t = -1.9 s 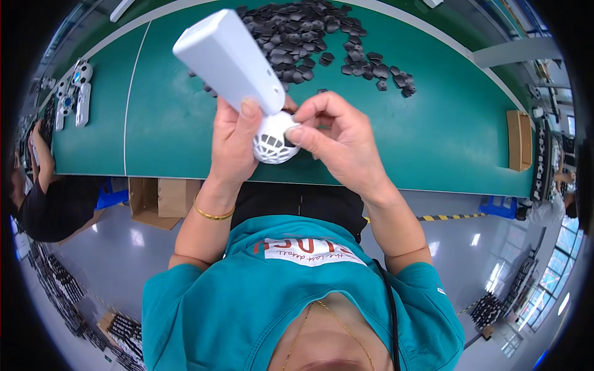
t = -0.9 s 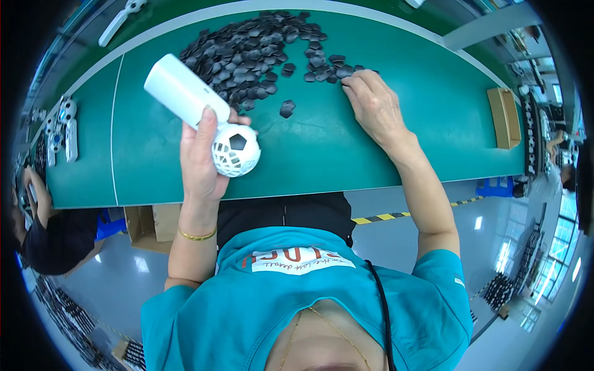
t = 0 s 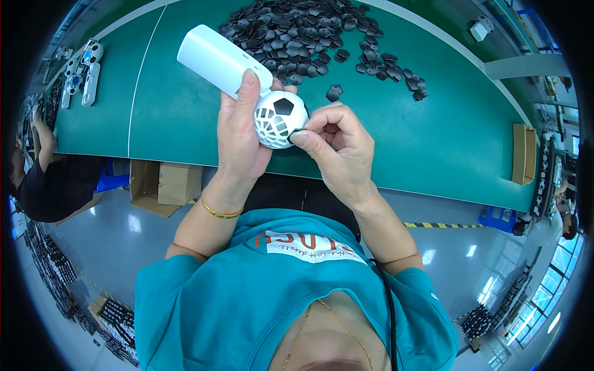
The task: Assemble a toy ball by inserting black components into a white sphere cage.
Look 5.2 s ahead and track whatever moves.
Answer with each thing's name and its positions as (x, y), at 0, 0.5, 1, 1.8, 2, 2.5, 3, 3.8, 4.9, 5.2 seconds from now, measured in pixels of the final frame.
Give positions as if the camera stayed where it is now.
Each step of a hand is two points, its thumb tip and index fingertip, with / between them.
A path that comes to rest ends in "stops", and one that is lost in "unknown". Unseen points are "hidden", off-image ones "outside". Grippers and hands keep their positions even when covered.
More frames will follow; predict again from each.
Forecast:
white soccer-ball handheld fan: (249, 86) (231, 103) (211, 93) (211, 87) (221, 83) (223, 86) (217, 96) (245, 150) (257, 134) (259, 132)
black pentagon piece: (283, 107) (270, 124) (244, 107) (238, 82) (244, 75) (242, 68) (232, 74) hidden hidden hidden
black pentagon piece: (295, 135) (284, 149) (259, 131) (260, 104) (267, 94) (270, 82) (261, 86) (261, 125) hidden hidden
black pentagon piece: hidden hidden (297, 76) (284, 99) (270, 118) (267, 114) (260, 117) (260, 162) (258, 95) (258, 86)
left hand: (244, 74)/(259, 68) (230, 94)/(243, 84) (205, 83)/(218, 73) (204, 72)/(220, 64) (211, 71)/(230, 65) (210, 75)/(232, 68) (204, 84)/(226, 71) (248, 165)/(237, 97) (288, 138)/(268, 89) (290, 128)/(270, 87)
right hand: (293, 137)/(308, 125) (282, 147)/(296, 131) (303, 83)/(303, 73) (289, 105)/(290, 98) (266, 128)/(272, 118) (264, 117)/(279, 110) (254, 117)/(277, 75) (249, 175)/(242, 104) (342, 92)/(344, 80) (342, 90)/(344, 87)

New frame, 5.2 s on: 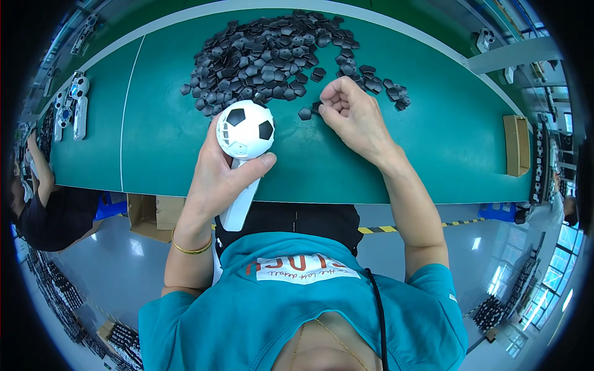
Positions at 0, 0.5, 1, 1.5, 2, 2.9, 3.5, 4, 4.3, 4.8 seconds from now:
white soccer-ball handheld fan: (243, 160) (261, 151) (268, 145) (263, 128) outside outside stops
white soccer-ball handheld fan: (81, 109) (81, 109) (81, 109) (81, 109) (81, 109) (79, 103) (195, 74) (228, 145) (233, 129) (223, 115)
black pentagon piece: (236, 117) (251, 97) (267, 89) (272, 68) hidden hidden hidden hidden hidden hidden
black pentagon piece: (317, 107) (295, 128) (274, 123) (279, 95) hidden hidden hidden hidden hidden hidden
left hand: (271, 156)/(249, 116) (282, 151)/(239, 94) (289, 148)/(242, 83) (288, 129)/(250, 55) outside (91, 111)/(76, 116) (184, 111)/(178, 63) (231, 147)/(211, 79) (267, 151)/(247, 105) (206, 117)/(236, 108)
right hand: (322, 109)/(324, 105) (304, 129)/(297, 118) (279, 122)/(286, 112) (280, 99)/(289, 56) (390, 98)/(386, 85) (375, 110)/(370, 105) (267, 103)/(278, 32) (279, 138)/(264, 125) (281, 151)/(263, 143) (311, 109)/(315, 102)

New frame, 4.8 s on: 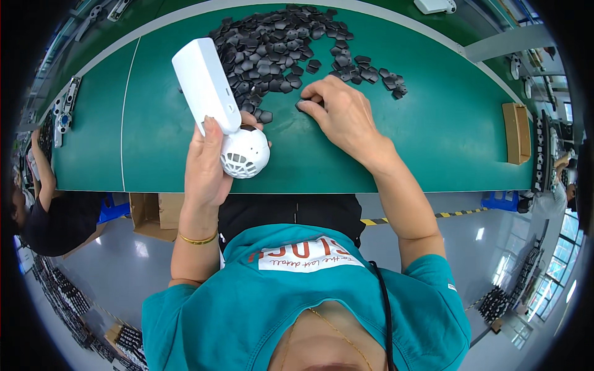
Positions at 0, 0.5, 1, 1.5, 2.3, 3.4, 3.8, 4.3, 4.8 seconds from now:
white soccer-ball handheld fan: (221, 109) (211, 112) (208, 122) (203, 131) hidden (186, 132) (196, 130) (192, 133) (213, 113)
black pentagon piece: (302, 106) (256, 144) (250, 165) (241, 178) hidden (223, 142) (227, 127) (227, 135) (243, 131)
black pentagon piece: hidden hidden hidden hidden (304, 112) (310, 111) (255, 147) (254, 150) (263, 152)
left hand: (204, 113)/(234, 103) (202, 110)/(229, 98) (207, 134)/(222, 116) (221, 148)/(214, 126) unknown
right hand: (308, 102)/(312, 95) (264, 138)/(270, 133) (253, 161)/(263, 153) (253, 158)/(262, 146) (315, 112)/(315, 108) (309, 119)/(310, 113) (259, 147)/(265, 141) (255, 145)/(268, 142) (323, 89)/(330, 79)

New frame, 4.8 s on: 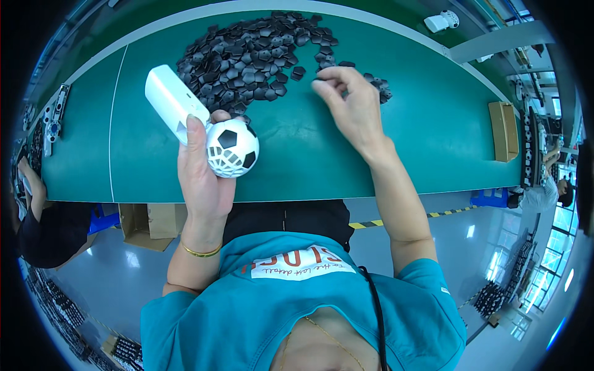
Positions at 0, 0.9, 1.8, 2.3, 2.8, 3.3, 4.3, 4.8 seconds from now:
white soccer-ball handheld fan: (198, 122) (205, 120) (196, 130) (228, 123) (250, 163) (240, 152) (259, 131) (257, 113)
black pentagon piece: (227, 139) (218, 106) (201, 116) hidden hidden hidden hidden hidden
black pentagon piece: (249, 160) (247, 123) (236, 130) hidden hidden hidden hidden hidden
black pentagon piece: (319, 81) (248, 158) (243, 163) (246, 136) (248, 115) (250, 98) (254, 68) (255, 53)
black pentagon piece: hidden hidden hidden hidden hidden (329, 77) (268, 98) (274, 82)
left hand: (184, 123)/(208, 105) (183, 111)/(213, 96) (172, 126)/(203, 102) (195, 158)/(227, 130) (278, 198)/(253, 112) (259, 154)/(239, 105) (283, 135)/(226, 76) (285, 118)/(217, 67)
right hand: (307, 94)/(314, 84) (252, 165)/(257, 155) (232, 165)/(234, 104) (243, 182)/(242, 93) (310, 101)/(307, 81) (335, 92)/(335, 82) (271, 94)/(280, 94) (275, 78)/(282, 91)

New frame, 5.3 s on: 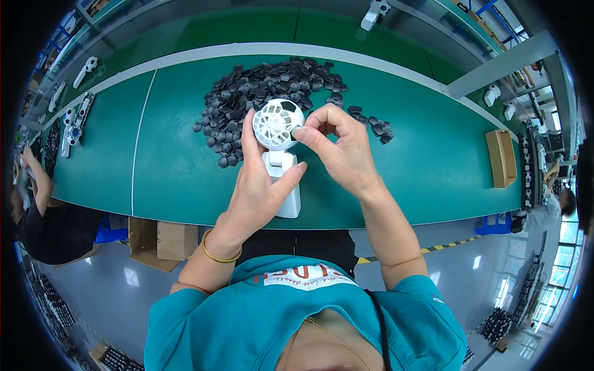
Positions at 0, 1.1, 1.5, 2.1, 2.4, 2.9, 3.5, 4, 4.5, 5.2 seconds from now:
white soccer-ball handheld fan: (280, 160) outside (307, 16) (307, 16) (307, 16) (307, 16) hidden hidden hidden hidden
white soccer-ball handheld fan: (80, 119) (80, 119) (80, 119) (82, 117) (81, 120) (260, 171) (267, 153) (248, 146) (261, 145) (263, 139)
left hand: (301, 166)/(255, 110) (302, 5)/outside (210, 28)/(200, 16) (89, 132)/(75, 127) (89, 129)/(78, 127) (218, 182)/(237, 168) (262, 189)/(263, 163) (233, 179)/(247, 150) (239, 181)/(259, 153) (263, 169)/(272, 138)
right hand: (298, 133)/(308, 126) (390, 140)/(385, 135) (363, 167)/(359, 161) (332, 165)/(328, 158) (306, 168)/(300, 160) (265, 162)/(261, 111) (289, 86)/(288, 75) (329, 137)/(324, 127) (373, 148)/(370, 141) (327, 150)/(327, 143)

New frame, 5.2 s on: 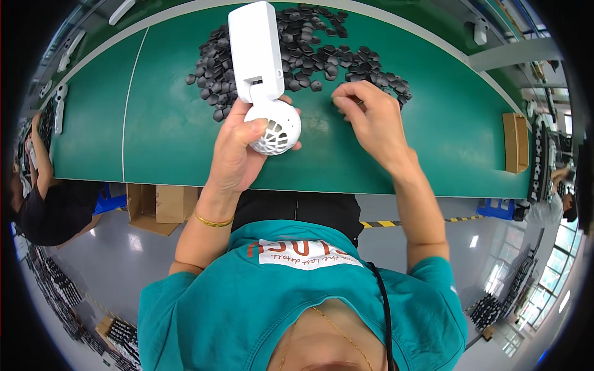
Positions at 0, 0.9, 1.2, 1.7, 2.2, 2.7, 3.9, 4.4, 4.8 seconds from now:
white soccer-ball handheld fan: (262, 82) (258, 99) (255, 95) (234, 94) (236, 96) (242, 100) (235, 97) (226, 95) (219, 101)
black pentagon piece: (336, 100) (277, 152) (275, 146) (257, 128) (264, 115) (267, 120) (254, 109) (248, 104) (237, 83)
black pentagon piece: (316, 86) (316, 86) (316, 86) (311, 84) (278, 143) (275, 152) (269, 134) (265, 129) (265, 98)
black pentagon piece: hidden (343, 88) (343, 88) (343, 88) (343, 88) (343, 88) (337, 84) (333, 83) (312, 101)
left hand: (262, 118)/(275, 85) (263, 132)/(268, 109) (257, 126)/(263, 108) (230, 109)/(247, 97) (234, 101)/(256, 98) (238, 105)/(262, 101) (225, 101)/(252, 94) (218, 99)/(247, 90) (208, 90)/(238, 76)
right hand: (339, 101)/(339, 94) (276, 153)/(286, 137) (277, 146)/(285, 133) (317, 88)/(318, 81) (287, 141)/(288, 133) (277, 145)/(293, 125) (343, 92)/(345, 82) (339, 90)/(336, 78) (317, 101)/(320, 99)

